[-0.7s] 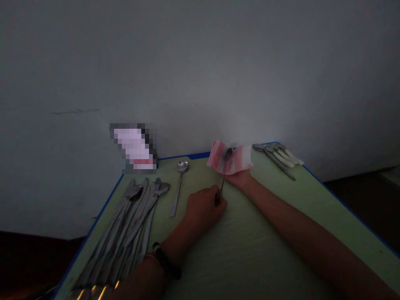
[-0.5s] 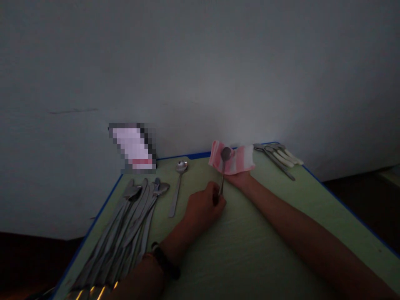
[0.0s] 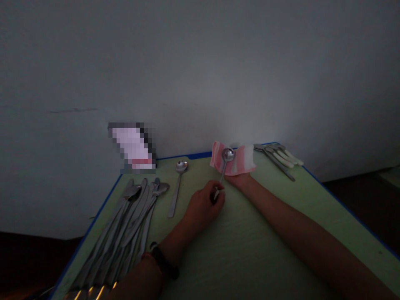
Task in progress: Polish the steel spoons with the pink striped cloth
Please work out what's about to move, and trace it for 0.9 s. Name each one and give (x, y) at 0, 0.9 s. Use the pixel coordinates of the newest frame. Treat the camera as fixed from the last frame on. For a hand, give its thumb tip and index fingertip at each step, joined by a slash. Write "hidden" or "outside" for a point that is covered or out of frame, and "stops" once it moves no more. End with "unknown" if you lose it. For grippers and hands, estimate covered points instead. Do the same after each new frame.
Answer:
left hand: (223, 195)/(222, 190) (228, 197)/(225, 204)
right hand: (241, 148)/(224, 146) (236, 146)/(230, 153)

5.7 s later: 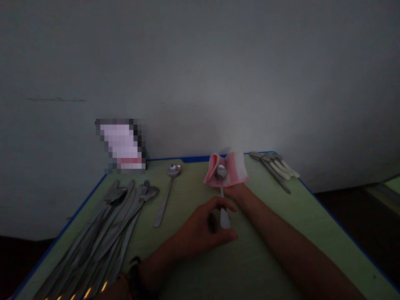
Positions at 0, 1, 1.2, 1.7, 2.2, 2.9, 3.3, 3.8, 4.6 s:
round-bowled steel spoon: (223, 197) (217, 193) (215, 192) (215, 191) (216, 182) (220, 186) (220, 187) (220, 188) (221, 183)
pink and white striped cloth: hidden (216, 167) (213, 168) (214, 168) (228, 167) (217, 165) (215, 166) (214, 166) (226, 168)
left hand: (236, 232)/(234, 211) (222, 206)/(228, 209) (220, 202)/(225, 204) (218, 200)/(224, 205) (220, 201)/(221, 200) (226, 211)/(228, 202) (227, 212)/(231, 213) (227, 215)/(230, 216) (227, 214)/(230, 221)

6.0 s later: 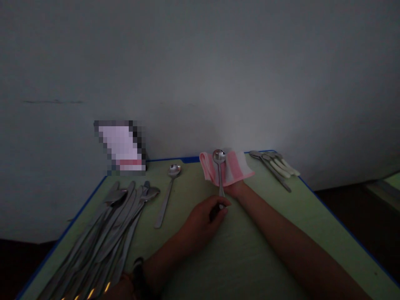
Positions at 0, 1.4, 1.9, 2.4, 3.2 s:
round-bowled steel spoon: (221, 178) (219, 179) (218, 175) (217, 175) (213, 173)
pink and white striped cloth: (226, 167) hidden hidden (223, 170) (210, 173)
left hand: (226, 210)/(230, 206) (220, 211)/(224, 205) (216, 206)/(214, 203) (216, 205)/(216, 205) (214, 202)/(216, 201)

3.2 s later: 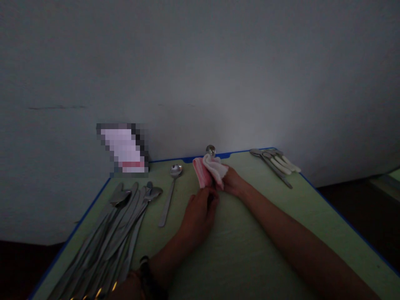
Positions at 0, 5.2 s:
round-bowled steel spoon: (213, 172) (237, 200)
left hand: (215, 200)/(217, 199) (215, 192)/(215, 179)

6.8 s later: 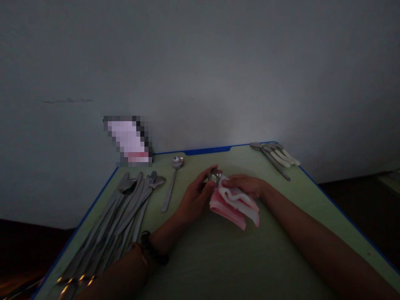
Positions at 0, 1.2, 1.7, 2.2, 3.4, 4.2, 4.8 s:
round-bowled steel spoon: (233, 189) (229, 191) (219, 183) (219, 179) (215, 183) (222, 183) (228, 188)
pink and white striped cloth: (234, 203) (227, 204) (228, 198) (226, 196) (222, 200) (236, 194) (236, 198)
left hand: (215, 181)/(216, 168) (210, 177)/(210, 192) (202, 170)/(202, 185) (211, 187)/(207, 189) (195, 168)/(198, 163) (194, 167)/(202, 158) (211, 179)/(215, 165)
right hand: (221, 184)/(223, 192) (211, 186)/(218, 195) (214, 187)/(219, 193) (214, 177)/(215, 187) (209, 187)/(216, 195) (219, 183)/(222, 190) (218, 181)/(221, 188)

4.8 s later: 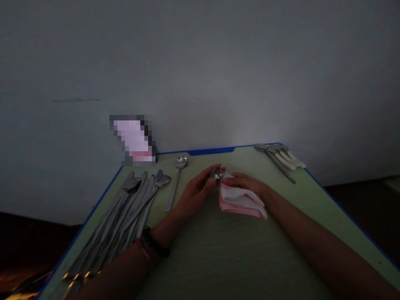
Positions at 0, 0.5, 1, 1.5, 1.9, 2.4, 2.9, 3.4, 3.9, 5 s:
round-bowled steel spoon: (233, 189) (231, 190) (225, 191) (230, 193) (223, 184) (227, 184) (225, 182) (223, 184) (214, 178) (186, 165)
pink and white striped cloth: (241, 199) (239, 199) (236, 203) (234, 204) (234, 201) (239, 197) (237, 196) (234, 198) (227, 198) (225, 197)
left hand: (215, 180)/(219, 166) (212, 175)/(216, 166) (208, 169)/(210, 181) (214, 173)/(209, 193) (194, 164)/(199, 183) (205, 171)/(207, 160) (208, 175)/(206, 162) (209, 174)/(210, 162) (195, 164)/(199, 162) (193, 165)/(200, 170)
right hand: (223, 182)/(226, 189) (221, 183)/(227, 191) (219, 186)/(228, 195) (217, 188)/(225, 197) (219, 184)/(223, 194) (222, 180)/(226, 188) (222, 181)/(223, 187) (220, 182)/(221, 188) (218, 182)/(219, 191) (218, 176)/(219, 188)

